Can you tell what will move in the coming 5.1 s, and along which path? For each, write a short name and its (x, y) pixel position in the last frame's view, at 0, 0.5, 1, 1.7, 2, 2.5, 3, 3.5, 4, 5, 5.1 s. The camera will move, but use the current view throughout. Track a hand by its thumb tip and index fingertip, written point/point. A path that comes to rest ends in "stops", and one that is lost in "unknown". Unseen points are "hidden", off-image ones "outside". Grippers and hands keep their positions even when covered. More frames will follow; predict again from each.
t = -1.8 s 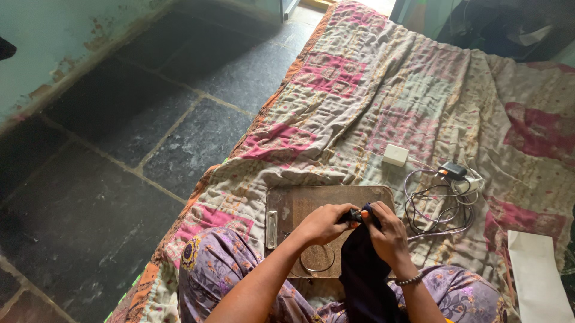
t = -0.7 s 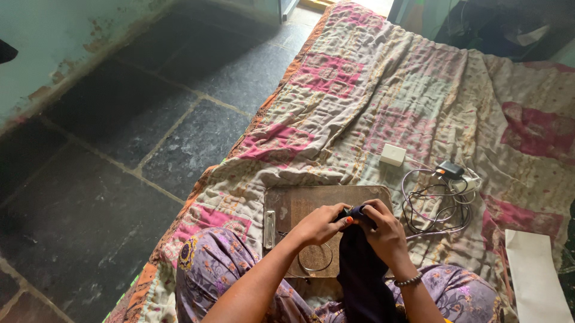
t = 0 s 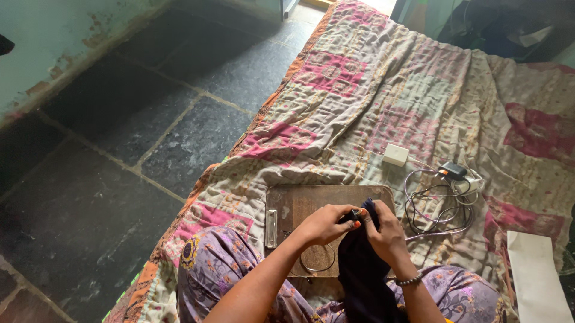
left hand: (359, 225)/(360, 212) (361, 226)/(358, 214) (359, 224)/(347, 204) (359, 223)/(350, 208) (359, 222)/(353, 210) (351, 212)/(347, 201) (348, 211)/(351, 192) (344, 219)/(353, 200) (346, 218)/(357, 196) (339, 217)/(358, 193) (338, 223)/(359, 197)
right hand: (364, 211)/(367, 210) (368, 213)/(371, 209) (371, 207)/(369, 208) (370, 212)/(371, 206) (369, 211)/(369, 207) (358, 212)/(364, 206) (354, 216)/(367, 203) (356, 217)/(365, 213) (365, 207)/(373, 204) (391, 201)/(387, 202) (379, 203)/(377, 201)

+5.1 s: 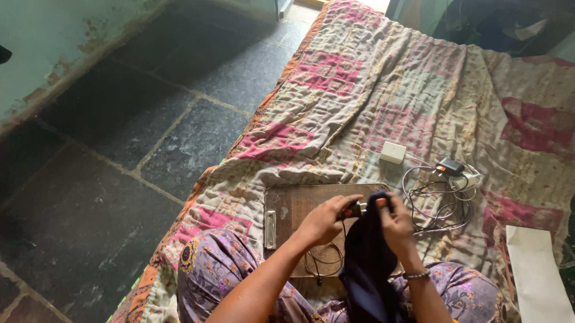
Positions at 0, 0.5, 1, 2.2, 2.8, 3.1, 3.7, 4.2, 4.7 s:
black charger with thin cable: (351, 210) (356, 212) (357, 210) (350, 199) (348, 207) (348, 207) (347, 199) (349, 208) (348, 203)
left hand: (337, 221)/(359, 195) (343, 219)/(360, 195) (347, 214)/(364, 195) (349, 200)/(354, 188) (350, 216)/(357, 197) (351, 217)/(357, 199) (347, 208)/(354, 190) (347, 217)/(357, 199) (345, 211)/(356, 192)
right hand: (378, 201)/(376, 198) (365, 205)/(366, 206) (371, 203)/(371, 205) (368, 202)/(369, 199) (359, 213)/(366, 208) (358, 213)/(368, 212) (369, 203)/(370, 199) (364, 208)/(365, 209) (378, 197)/(374, 205)

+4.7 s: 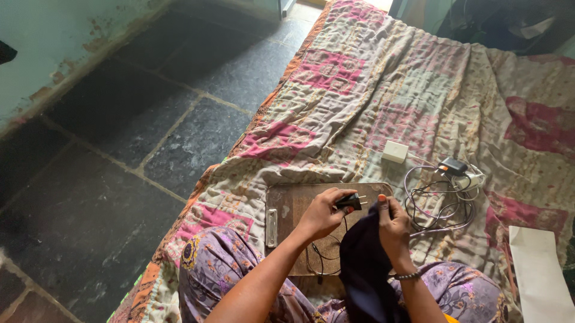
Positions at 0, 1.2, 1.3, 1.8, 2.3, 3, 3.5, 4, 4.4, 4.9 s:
black charger with thin cable: (349, 202) (353, 209) (353, 210) (351, 203) (352, 204) (347, 198) (349, 204) (350, 195) (351, 191) (335, 181)
left hand: (346, 210)/(357, 191) (354, 216)/(362, 199) (355, 216)/(363, 199) (352, 210)/(359, 192) (354, 211)/(360, 193) (351, 205)/(354, 188) (354, 213)/(353, 196) (352, 199)/(355, 185) (347, 193)/(353, 182) (335, 181)/(337, 169)
right hand: (379, 197)/(375, 205) (366, 204)/(367, 205) (367, 204)/(367, 205) (370, 202)/(372, 202) (367, 204)/(366, 207) (356, 207)/(368, 197) (358, 212)/(364, 202) (376, 200)/(372, 200) (353, 209)/(344, 216) (353, 215)/(346, 218)

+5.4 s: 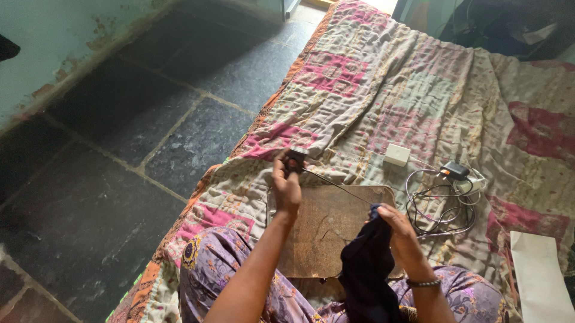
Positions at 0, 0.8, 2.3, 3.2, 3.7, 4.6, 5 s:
black charger with thin cable: (295, 161) (344, 236) (311, 199) (314, 204) (333, 229) (334, 218) (336, 221)
left hand: (295, 166)/(294, 150) (364, 215)/(365, 210) (325, 176)/(327, 180) (331, 181)/(333, 187) (360, 217)/(360, 205) (352, 197)/(347, 196) (353, 199)/(349, 199)
right hand: (382, 211)/(374, 213) (367, 214)/(363, 218) (376, 211)/(370, 216) (376, 208)/(371, 214) (367, 213)/(363, 217) (397, 201)/(392, 198) (362, 214)/(363, 208)

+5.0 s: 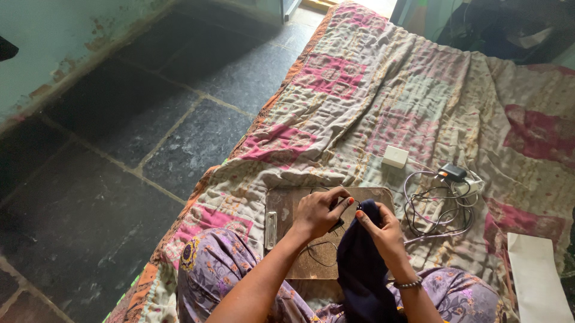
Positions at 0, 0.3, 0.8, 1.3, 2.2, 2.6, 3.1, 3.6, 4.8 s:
black charger with thin cable: (334, 222) (334, 221) (335, 221) (336, 228) (339, 231) stops
left hand: (351, 200)/(347, 200) (350, 198)/(346, 198) (348, 197)/(344, 197) (353, 206)/(351, 203) (357, 210)/(353, 208) stops
right hand: (360, 214)/(361, 208) (367, 210)/(362, 208) (374, 206)/(368, 208) (367, 210)/(362, 213) (366, 209)/(364, 213) (368, 207)/(367, 214) (372, 206)/(367, 211) (373, 205)/(367, 207) (368, 209)/(371, 211)

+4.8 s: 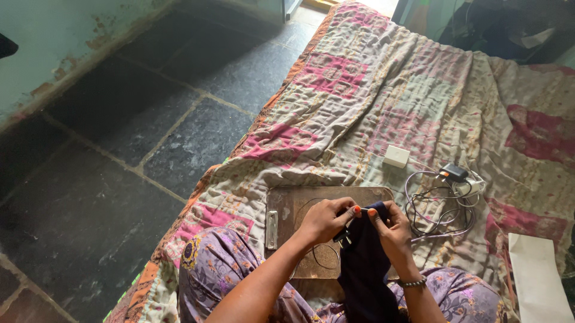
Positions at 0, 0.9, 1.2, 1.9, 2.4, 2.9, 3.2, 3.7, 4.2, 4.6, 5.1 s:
black charger with thin cable: (340, 235) (339, 233) (340, 230) (340, 232) (338, 230) (345, 217) (343, 213) (347, 201) (348, 203) (349, 207) (349, 200)
left hand: (358, 210)/(356, 210) (356, 209)/(354, 210) (355, 207)/(354, 210) (357, 208)/(354, 211) (352, 203)/(349, 203) (355, 205)/(351, 203) (354, 202)/(345, 196) (357, 207)/(351, 189) (356, 212)/(350, 186) (359, 216)/(355, 193) (356, 206)/(354, 191)
right hand: (370, 211)/(372, 212) (370, 209)/(367, 213) (374, 207)/(369, 213) (370, 211)/(367, 214) (397, 202)/(391, 213) (361, 213)/(357, 205) (355, 216)/(348, 213) (364, 211)/(358, 211) (366, 211)/(361, 207) (369, 209)/(362, 215) (369, 207)/(361, 208)

